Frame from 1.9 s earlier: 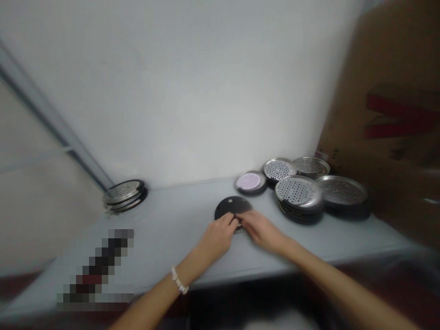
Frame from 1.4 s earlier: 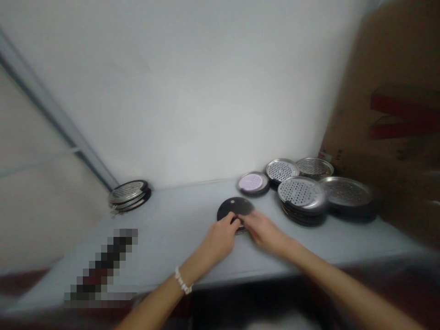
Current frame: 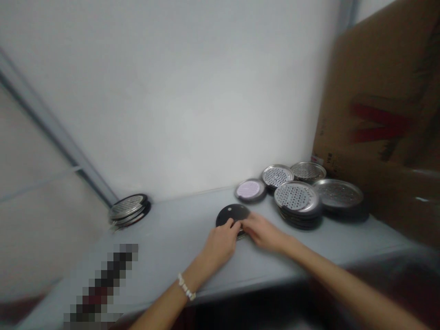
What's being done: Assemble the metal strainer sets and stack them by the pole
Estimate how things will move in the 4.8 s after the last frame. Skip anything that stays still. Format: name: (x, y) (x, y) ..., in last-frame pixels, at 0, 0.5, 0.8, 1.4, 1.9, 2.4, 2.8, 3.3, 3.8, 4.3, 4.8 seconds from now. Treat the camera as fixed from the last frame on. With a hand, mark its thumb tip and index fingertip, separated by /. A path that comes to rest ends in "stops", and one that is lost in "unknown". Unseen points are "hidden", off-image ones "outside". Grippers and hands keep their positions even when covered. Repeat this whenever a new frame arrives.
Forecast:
left hand: (235, 232)/(239, 229) (240, 222)/(238, 232) (239, 227)/(240, 231) (239, 230)/(238, 234) (239, 223)/(238, 231) (238, 226)/(239, 232) (238, 227)/(239, 232) stops

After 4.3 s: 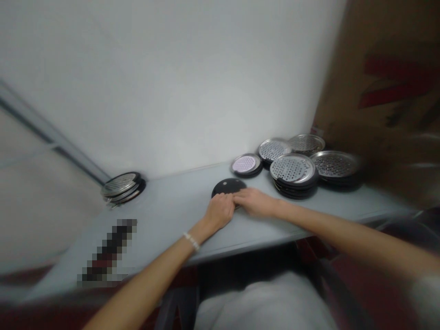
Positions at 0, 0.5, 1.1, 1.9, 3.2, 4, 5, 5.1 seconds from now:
assembled metal strainer set with black back: (229, 193) (229, 194) (229, 194) (229, 193) (228, 198) (179, 193) (118, 179) (116, 179)
left hand: (232, 202)/(232, 204) (232, 201)/(232, 204) (233, 200)/(232, 203) (234, 196)/(233, 203) (226, 217)/(228, 197) (164, 185)/(161, 190) (97, 169)/(93, 170) (99, 171)/(88, 171)
right hand: (243, 205)/(236, 208) (244, 206)/(235, 207) (243, 204)/(235, 208) (244, 201)/(239, 205) (229, 209)/(231, 213) (236, 202)/(234, 206) stops

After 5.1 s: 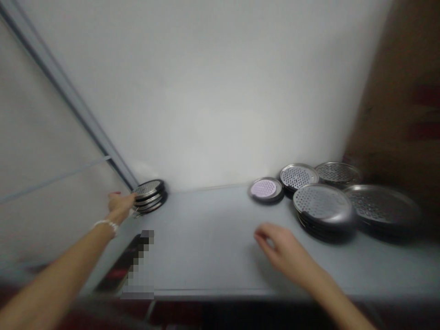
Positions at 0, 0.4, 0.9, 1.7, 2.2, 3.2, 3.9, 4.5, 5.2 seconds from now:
purple perforated disc: (264, 189) (264, 189) (264, 187) (244, 214) (243, 217) (217, 217) (218, 222) stops
perforated metal plate: hidden hidden hidden (245, 215) (242, 220) (213, 219) (213, 225) stops
black round base: hidden hidden hidden (261, 225) (259, 231) (265, 214) stops
left hand: (137, 182)/(129, 181) (212, 187)/(214, 180) (265, 206)/(267, 201) (232, 241)/(238, 222) (230, 237)/(235, 224) (211, 227)/(209, 227) (210, 232)/(208, 233) (213, 230)/(211, 227) (215, 228)/(210, 225)
right hand: (257, 236)/(258, 245) (251, 247)/(248, 253) (261, 238)/(259, 242) (259, 241)/(251, 230) (260, 238)/(256, 230) (272, 231)/(274, 225) (273, 228)/(271, 221) stops

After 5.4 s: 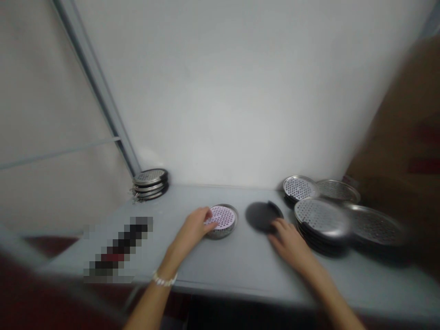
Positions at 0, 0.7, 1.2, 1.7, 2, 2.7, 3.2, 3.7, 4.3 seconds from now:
purple perforated disc: (220, 217) (246, 246) (254, 254) stops
perforated metal plate: (222, 224) (222, 224) (222, 224) (219, 218) (212, 211) (183, 212) (175, 219) (197, 220) (194, 220)
solid metal plate: hidden hidden hidden hidden hidden (211, 212) (211, 212) (233, 223) (229, 217)
left hand: (216, 224)/(212, 220) (236, 250)/(234, 242) (246, 261)/(246, 252) (221, 236)/(228, 233) (213, 223)/(217, 225) (187, 214)/(190, 215) (191, 219)/(195, 217) (212, 227)/(218, 229) (219, 228)/(219, 228)

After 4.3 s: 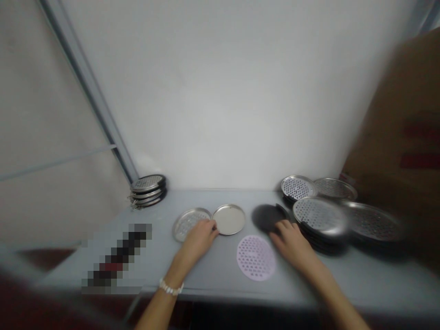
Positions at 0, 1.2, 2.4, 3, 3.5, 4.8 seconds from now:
perforated metal plate: (192, 225) (201, 226) stops
left hand: (218, 232)/(219, 232) (182, 228)/(185, 229) (187, 238)/(188, 238) (185, 233)/(185, 230) (186, 236)/(184, 232) (198, 242)/(204, 239)

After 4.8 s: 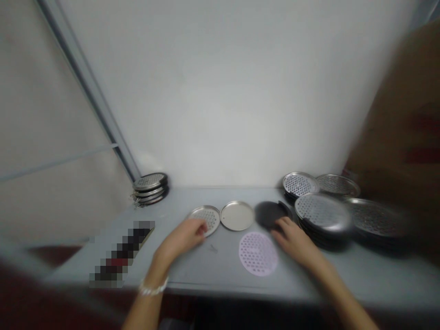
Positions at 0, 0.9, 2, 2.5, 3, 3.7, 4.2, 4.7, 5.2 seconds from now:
purple perforated disc: (258, 253) (258, 253) (258, 253) (252, 244) (241, 230) (209, 211) (225, 227) (236, 236) (237, 236)
solid metal plate: (237, 216) (237, 216) (237, 216) (237, 216) (237, 216) (238, 217) (239, 230) (238, 234) (238, 235)
left hand: (201, 239)/(206, 235) (206, 232)/(207, 229) (260, 273)/(261, 237) (257, 263)/(258, 231) (243, 242)/(243, 220) (212, 214)/(205, 200) (228, 235)/(227, 219) (239, 245)/(238, 230) (240, 247)/(238, 232)
right hand: (274, 231)/(272, 226) (275, 231)/(272, 226) (275, 232)/(272, 225) (275, 233)/(273, 225) (275, 234)/(272, 226) (245, 249)/(242, 225) (246, 261)/(239, 251) (271, 255)/(250, 244) (273, 258)/(251, 245)

